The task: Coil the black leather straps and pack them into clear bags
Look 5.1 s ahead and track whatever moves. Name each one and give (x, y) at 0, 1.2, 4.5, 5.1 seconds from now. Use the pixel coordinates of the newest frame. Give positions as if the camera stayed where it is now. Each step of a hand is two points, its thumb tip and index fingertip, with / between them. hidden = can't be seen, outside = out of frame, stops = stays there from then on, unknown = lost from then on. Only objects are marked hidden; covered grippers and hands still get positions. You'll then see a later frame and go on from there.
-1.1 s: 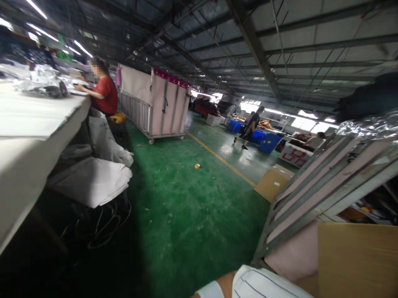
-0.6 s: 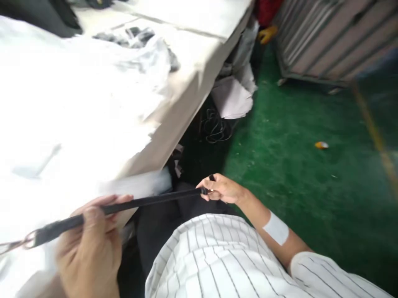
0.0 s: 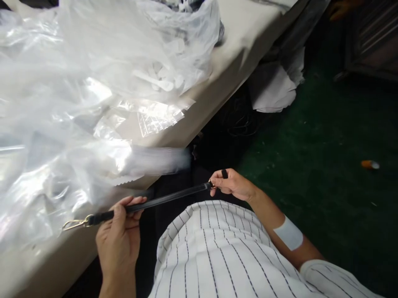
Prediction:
black leather strap with gold buckle and clasp: (155, 201) (194, 187) (150, 243) (196, 200)
left hand: (123, 202)/(130, 198) (187, 189)/(188, 182) (107, 238)/(101, 231) (196, 205)/(199, 192)
right hand: (212, 180)/(210, 185) (208, 193)/(204, 189) (229, 164)/(225, 163) (205, 202)/(201, 205)

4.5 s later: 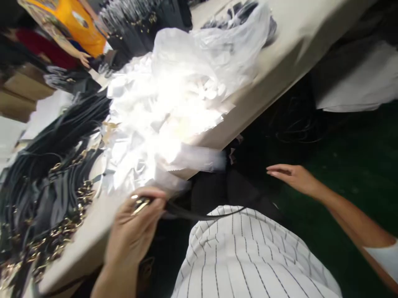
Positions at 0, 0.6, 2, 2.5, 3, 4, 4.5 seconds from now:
black leather strap with gold buckle and clasp: (187, 214) (227, 197) hidden (199, 165) (212, 182) (244, 181) (243, 192)
left hand: (163, 199)/(160, 195) (225, 200)/(230, 190) (217, 152)/(220, 152) (202, 169)/(207, 167) (214, 185)/(216, 176) (235, 190)/(234, 182) (235, 193)/(237, 187)
right hand: (270, 172)/(265, 170) (236, 201)/(231, 204) unknown

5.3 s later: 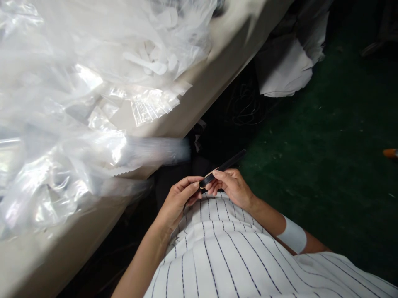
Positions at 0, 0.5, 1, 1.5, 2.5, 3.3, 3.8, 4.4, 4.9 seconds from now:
black leather strap with gold buckle and clasp: (208, 179) (205, 178) (205, 178) (206, 181) (214, 201) (205, 206) (204, 203) (205, 203) (200, 204)
left hand: (200, 182)/(203, 180) (202, 184)/(199, 176) (201, 183)/(199, 176) (200, 185)/(198, 177) (205, 192)/(204, 182) (205, 193)/(204, 185) (202, 192)/(201, 184) (203, 194)/(202, 187) (200, 193)/(200, 188)
right hand: (214, 170)/(207, 183) (211, 172)/(203, 181) (211, 172)/(204, 181) (206, 185)/(201, 188) (212, 198)/(205, 199) (209, 199)/(207, 206) (208, 196)/(204, 203) (208, 197)/(206, 206) (204, 201)/(205, 208)

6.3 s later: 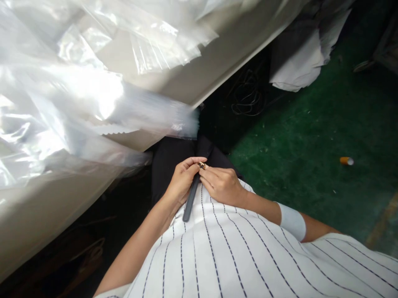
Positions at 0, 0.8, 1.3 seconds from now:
black leather strap with gold buckle and clasp: (197, 179) (198, 182) (205, 171)
left hand: (205, 165)/(206, 160) (205, 176)/(202, 165) (191, 182)/(189, 168)
right hand: (207, 175)/(202, 179) (212, 179)/(198, 170) (230, 163)/(224, 163)

